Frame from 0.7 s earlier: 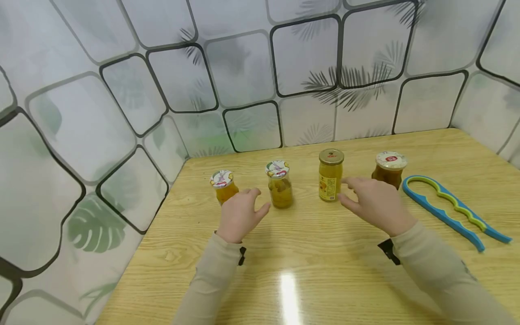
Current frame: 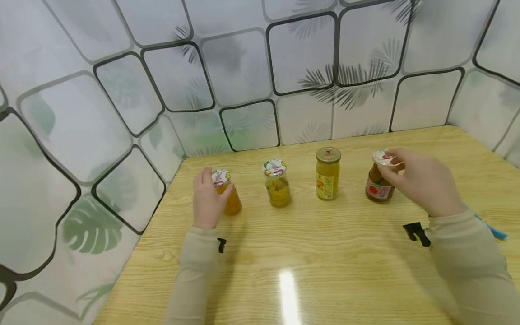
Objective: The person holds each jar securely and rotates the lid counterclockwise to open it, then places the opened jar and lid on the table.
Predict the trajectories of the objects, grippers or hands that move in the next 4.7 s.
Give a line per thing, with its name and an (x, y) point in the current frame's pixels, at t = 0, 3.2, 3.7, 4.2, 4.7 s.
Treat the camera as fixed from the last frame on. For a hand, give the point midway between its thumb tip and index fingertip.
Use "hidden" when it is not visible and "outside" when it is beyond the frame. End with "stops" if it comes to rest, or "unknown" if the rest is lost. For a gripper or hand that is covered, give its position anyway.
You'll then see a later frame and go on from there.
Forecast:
glass jar of orange fruit with purple label: (230, 199) (227, 200) (227, 201) (233, 202) (246, 207)
white patterned lid with purple lettering: (220, 177) (219, 178) (219, 179) (226, 179) (240, 185)
blue and green jar opener: (490, 229) hidden (437, 175) (436, 149) (383, 152)
left hand: (223, 176) (222, 186) (224, 186) (231, 187) (245, 191)

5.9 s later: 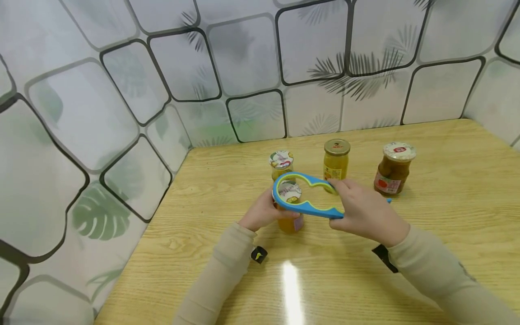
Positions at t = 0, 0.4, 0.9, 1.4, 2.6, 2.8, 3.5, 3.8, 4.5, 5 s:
glass jar of orange fruit with purple label: (291, 219) (294, 225) (296, 226) (297, 228) (297, 230) (298, 232) (296, 242) (298, 249) (301, 262) (301, 261)
white patterned lid with purple lettering: (288, 192) (291, 195) (293, 197) (294, 197) (294, 198) (295, 198) (294, 208) (296, 215) (298, 228) (299, 226)
blue and green jar opener: (320, 198) (320, 201) (321, 203) (322, 204) (322, 204) (324, 204) (328, 211) (330, 215) (331, 223) (331, 221)
left hand: (297, 199) (301, 202) (303, 204) (303, 205) (305, 207) (305, 208) (305, 217) (303, 225) (304, 240) (303, 239)
right hand: (329, 200) (328, 203) (329, 204) (329, 206) (331, 207) (332, 207) (335, 213) (336, 217) stops

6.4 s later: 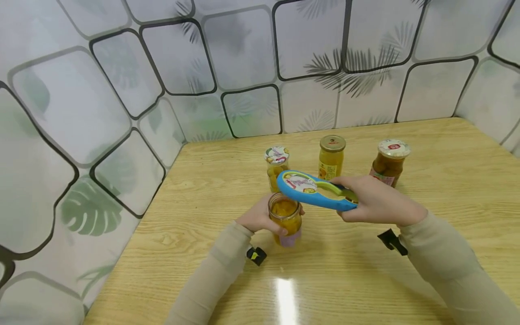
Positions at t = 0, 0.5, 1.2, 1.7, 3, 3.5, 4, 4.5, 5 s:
glass jar of orange fruit with purple label: (287, 222) (259, 200) (242, 191) (236, 186) (232, 178) (233, 178) (233, 178) (233, 178) (230, 175)
white patterned lid with purple lettering: (300, 183) (305, 173) (302, 171) hidden (247, 205) (242, 212) (251, 213) stops
blue and green jar opener: (329, 192) (330, 185) (326, 184) (326, 184) (266, 224) (259, 228) (258, 229) (259, 230) (263, 210)
left hand: (295, 217) (266, 195) (246, 184) (237, 177) (232, 173) (233, 173) unknown
right hand: (333, 199) (334, 193) (329, 193) (321, 188) (258, 222) (252, 224) (250, 225) (251, 229) (257, 210)

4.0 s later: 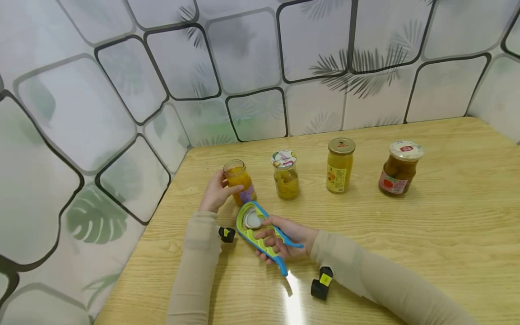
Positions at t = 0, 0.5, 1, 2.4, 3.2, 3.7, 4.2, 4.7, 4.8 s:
glass jar of yellow fruit chunks: (287, 182) (287, 182) (287, 182) (287, 182) (287, 182) (290, 183) (291, 187) (295, 198) (296, 200)
white patterned lid with green and red marks: (284, 159) (284, 159) (284, 159) (284, 159) (284, 159) (283, 160) (285, 164) (290, 173) (291, 174)
blue and green jar opener: (266, 236) (267, 236) (270, 216) (339, 143) (345, 137) (337, 144) (328, 155) (327, 170) (326, 173)
right hand: (258, 232) (258, 235) (265, 216) (337, 149) (345, 144) (341, 150) (332, 160) (332, 175) (331, 177)

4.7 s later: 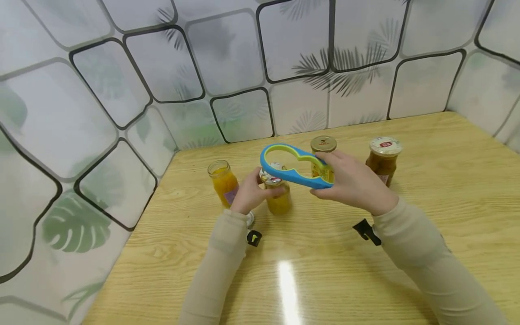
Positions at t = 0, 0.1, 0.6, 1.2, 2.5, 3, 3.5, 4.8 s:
glass jar of yellow fruit chunks: (278, 197) (279, 199) (279, 204) (281, 206) (281, 205) (282, 205) (281, 206) (280, 211)
blue and green jar opener: (307, 169) (306, 172) (303, 183) (303, 184) (302, 184) (303, 185) (304, 184) (309, 186)
left hand: (280, 179) (281, 181) (282, 185) (283, 186) (285, 190) (286, 191) (287, 189) (284, 194)
right hand: (312, 173) (311, 175) (308, 185) (307, 187) (307, 189) (307, 190) (311, 189) (311, 192)

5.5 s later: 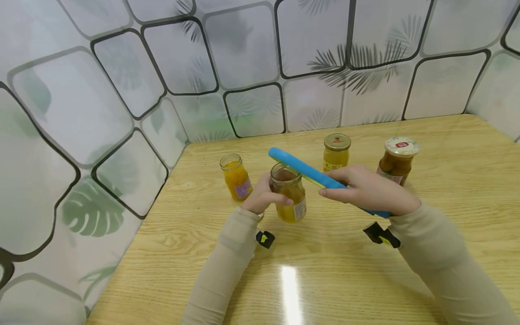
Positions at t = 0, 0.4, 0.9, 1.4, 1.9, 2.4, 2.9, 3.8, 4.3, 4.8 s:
glass jar of yellow fruit chunks: (288, 194) (288, 189) (285, 186) (284, 188) (285, 188) (287, 179) (286, 173) stops
white patterned lid with green and red marks: hidden hidden hidden hidden hidden (307, 149) (306, 178) (287, 205) (294, 207) (294, 207)
blue and green jar opener: (324, 181) (327, 175) (330, 175) (329, 177) (331, 175) (335, 177) (336, 205) (314, 225) (313, 227) (320, 224)
left hand: (295, 189) (295, 186) (291, 184) (290, 186) (290, 184) (290, 178) (287, 170) stops
right hand: (321, 193) (323, 188) (325, 187) (324, 188) (325, 186) (329, 185) (328, 208) (305, 221) (303, 224) (318, 228)

